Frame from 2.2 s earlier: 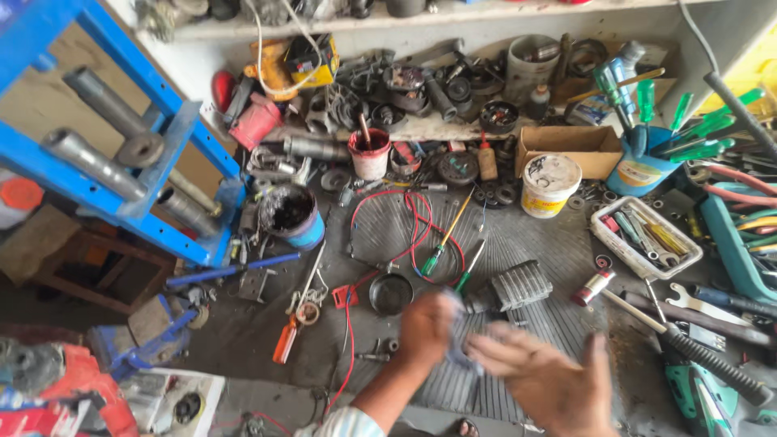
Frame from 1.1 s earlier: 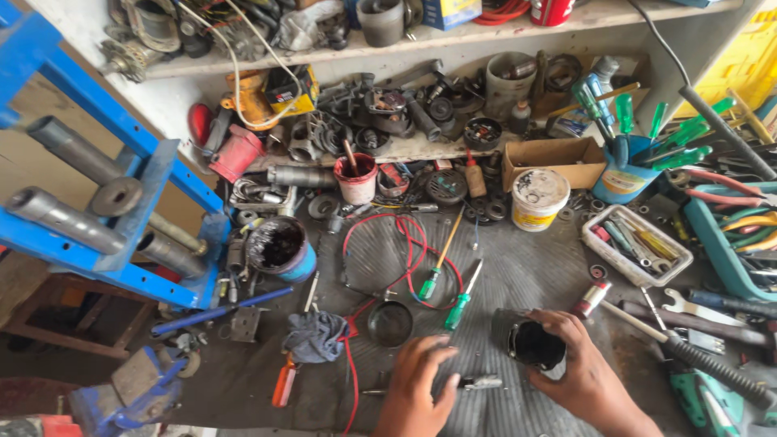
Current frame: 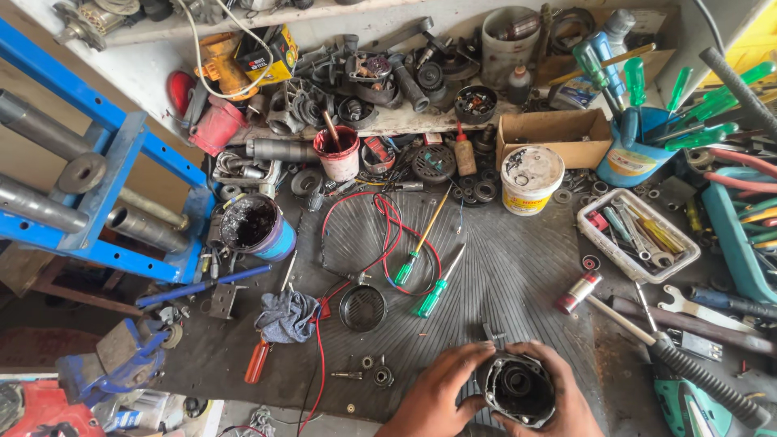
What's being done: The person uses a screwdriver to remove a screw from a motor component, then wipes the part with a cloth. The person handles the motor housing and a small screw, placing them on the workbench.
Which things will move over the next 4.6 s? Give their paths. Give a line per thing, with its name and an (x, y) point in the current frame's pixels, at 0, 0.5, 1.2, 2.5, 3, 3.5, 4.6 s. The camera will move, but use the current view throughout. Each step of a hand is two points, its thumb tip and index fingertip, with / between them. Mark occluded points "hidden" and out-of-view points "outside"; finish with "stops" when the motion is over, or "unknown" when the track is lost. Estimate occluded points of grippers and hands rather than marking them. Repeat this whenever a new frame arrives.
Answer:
dark grey motor housing: (518, 387) (505, 323) (483, 280) (548, 268) (544, 274) (534, 255) (550, 248)
green-handled screwdriver with yellow shaft: (418, 248) (418, 248) (418, 248) (418, 248) (426, 230) (428, 227) (429, 224)
left hand: (483, 405)/(489, 351) (485, 313)/(502, 304) (443, 310)/(425, 289) (471, 311)/(472, 310) (453, 253)/(451, 248) (436, 238)/(434, 227) (448, 249)/(452, 238)
right hand: (502, 415)/(532, 344) (521, 394)/(505, 342) (480, 290)/(488, 255) (566, 254)/(577, 241) (567, 262)/(577, 245) (539, 269)/(566, 235) (560, 258)/(590, 230)

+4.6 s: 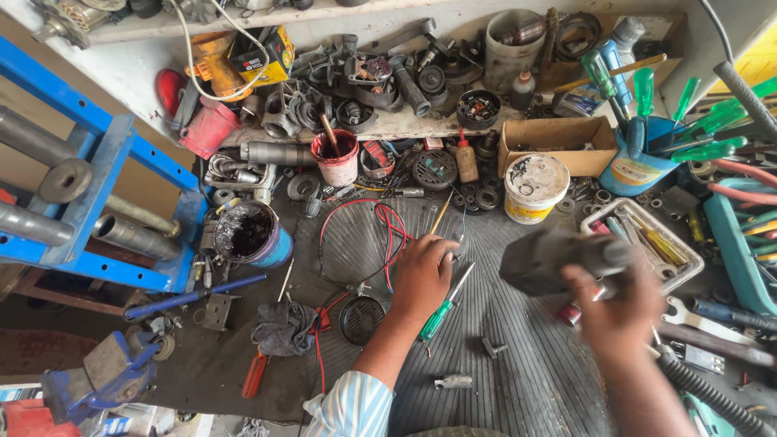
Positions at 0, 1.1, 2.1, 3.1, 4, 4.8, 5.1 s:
dark grey motor housing: (556, 261) (615, 261) (518, 306) hidden (516, 302) (556, 258) (538, 251)
green-handled screwdriver with yellow shaft: (431, 233) (425, 244) (448, 261) (601, 253) (379, 232) (357, 273) (357, 273)
left hand: (450, 258)/(454, 246) (421, 265)/(426, 257) (457, 265)/(446, 237) (611, 280)/(612, 238) (425, 247)/(439, 228) (506, 313)/(500, 301) (491, 317)/(485, 308)
right hand: (565, 271)/(597, 244) (627, 276)/(676, 252) (513, 309)/(530, 280) unknown

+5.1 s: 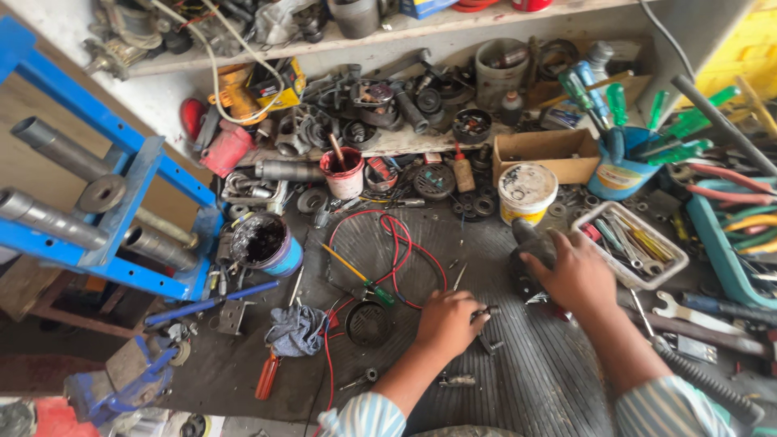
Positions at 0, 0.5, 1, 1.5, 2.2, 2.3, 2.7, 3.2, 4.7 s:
dark grey motor housing: (533, 252) (460, 222) stops
silver metal cylinder piston: (458, 380) (457, 380) (456, 381) (481, 371) (483, 391) (482, 391) (481, 393) (478, 381) (479, 362)
small dark metal striker plug: (488, 312) (456, 376) (428, 391) (441, 386) (461, 387) (459, 386) (458, 394) hidden hidden
left hand: (491, 317)/(485, 308) (448, 385)/(442, 377) (431, 394)/(422, 387) (438, 389)/(436, 381) (458, 396)/(459, 383) (458, 395)/(460, 383) (453, 393)/(456, 387) (446, 378)/(450, 370) (457, 371)/(453, 361)
right hand: (518, 257)/(550, 239) (476, 385)/(479, 372) (454, 393)/(453, 364) (495, 364)/(484, 356) (492, 396)/(485, 374) (489, 396)/(483, 374) (490, 398)/(483, 375) (498, 399)/(495, 372) (493, 349)/(477, 344)

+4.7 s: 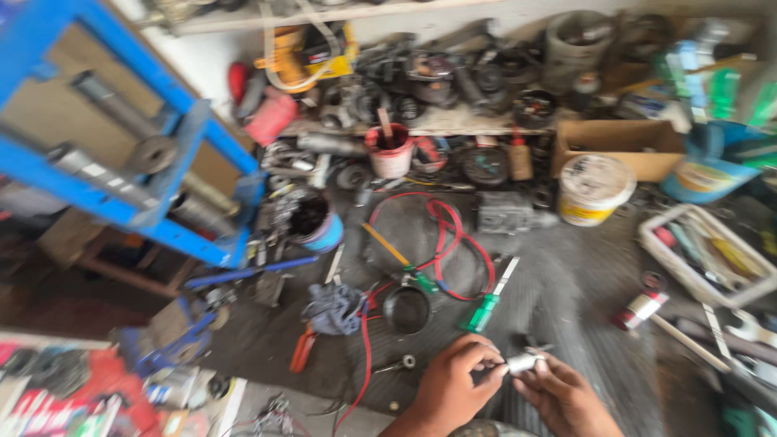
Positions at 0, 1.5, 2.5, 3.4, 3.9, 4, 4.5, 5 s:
blue-grey cloth rag: (335, 308) (480, 335) (507, 341) (472, 349) (499, 357) (498, 357) (491, 361) (500, 339)
silver metal cylinder piston: (522, 363) (522, 366) hidden (545, 364) (547, 367) (555, 371) (549, 377) hidden
left hand: (499, 370)/(496, 359) (463, 344)/(476, 329) (516, 352)/(507, 319) (460, 337)/(459, 318) (497, 363)/(519, 333) (481, 360)/(512, 337) (468, 352)/(480, 331) (503, 331)/(520, 325)
right hand: (536, 351)/(517, 343) (529, 375)/(529, 345) (539, 362)/(495, 349) (563, 362)/(549, 348) (565, 371)/(550, 341) (571, 371)/(559, 340) (562, 372)/(560, 343) (511, 373)/(516, 349)

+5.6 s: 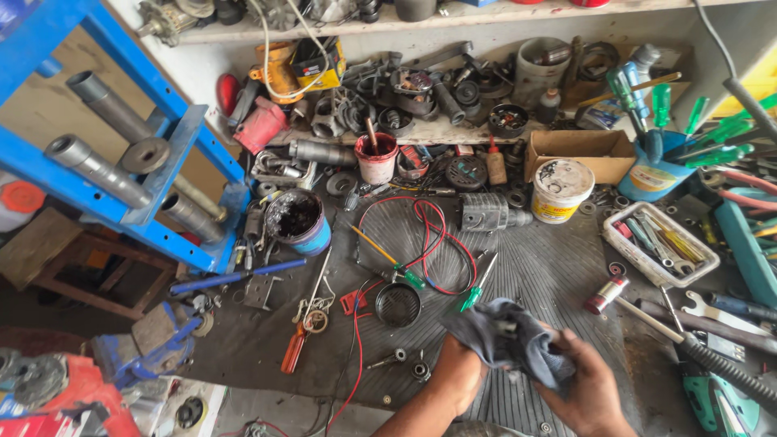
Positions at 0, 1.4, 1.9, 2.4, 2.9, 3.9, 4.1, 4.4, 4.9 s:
blue-grey cloth rag: (510, 342) (472, 346) (465, 357) (477, 358) (493, 373) (484, 368) (510, 403) (515, 404) (522, 387)
silver metal cylinder piston: hidden hidden hidden (509, 357) (522, 345) (544, 324) (553, 286) (546, 261) (546, 261)
left hand: (490, 329)/(502, 321) (472, 326)/(475, 321) (472, 329)/(470, 307) (490, 352)/(490, 323) (496, 342)/(498, 333) (485, 368)/(490, 353) (497, 402)/(511, 389) (495, 403)/(495, 372) (542, 408)/(549, 396)
right hand: (564, 338)/(540, 325) (487, 334)/(480, 328) (485, 334)/(458, 332) (490, 358)/(487, 338) (524, 387)/(523, 372) (552, 339)/(555, 321) (548, 293)/(555, 282) (548, 292)/(557, 274) (536, 386)/(540, 352)

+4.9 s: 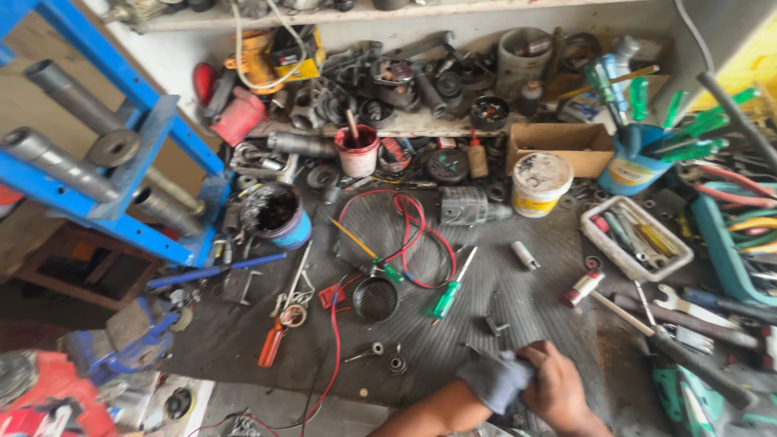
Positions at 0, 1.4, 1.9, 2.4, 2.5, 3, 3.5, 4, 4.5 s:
blue-grey cloth rag: (498, 379) (547, 364) (517, 365) (506, 377) (488, 380) (490, 371) (488, 361) (484, 351) (484, 352)
round bearing with pin: (397, 363) (401, 359) (458, 351) (494, 367) hidden hidden hidden hidden hidden
left hand: (517, 399)/(524, 387) (402, 370)/(391, 336) (466, 372)/(442, 322) (462, 337)/(459, 333) (461, 340)/(456, 342) (478, 356)/(476, 335) (480, 338)/(479, 340) (473, 322)/(480, 303) (467, 321)/(485, 313)
right hand: (512, 378)/(516, 345) (590, 345)/(576, 336) (521, 358)/(502, 336) (519, 384)/(503, 344) (512, 387)/(497, 352) (489, 352)/(478, 342) (489, 352)/(486, 328) (486, 343)/(476, 318) (485, 339)/(475, 330)

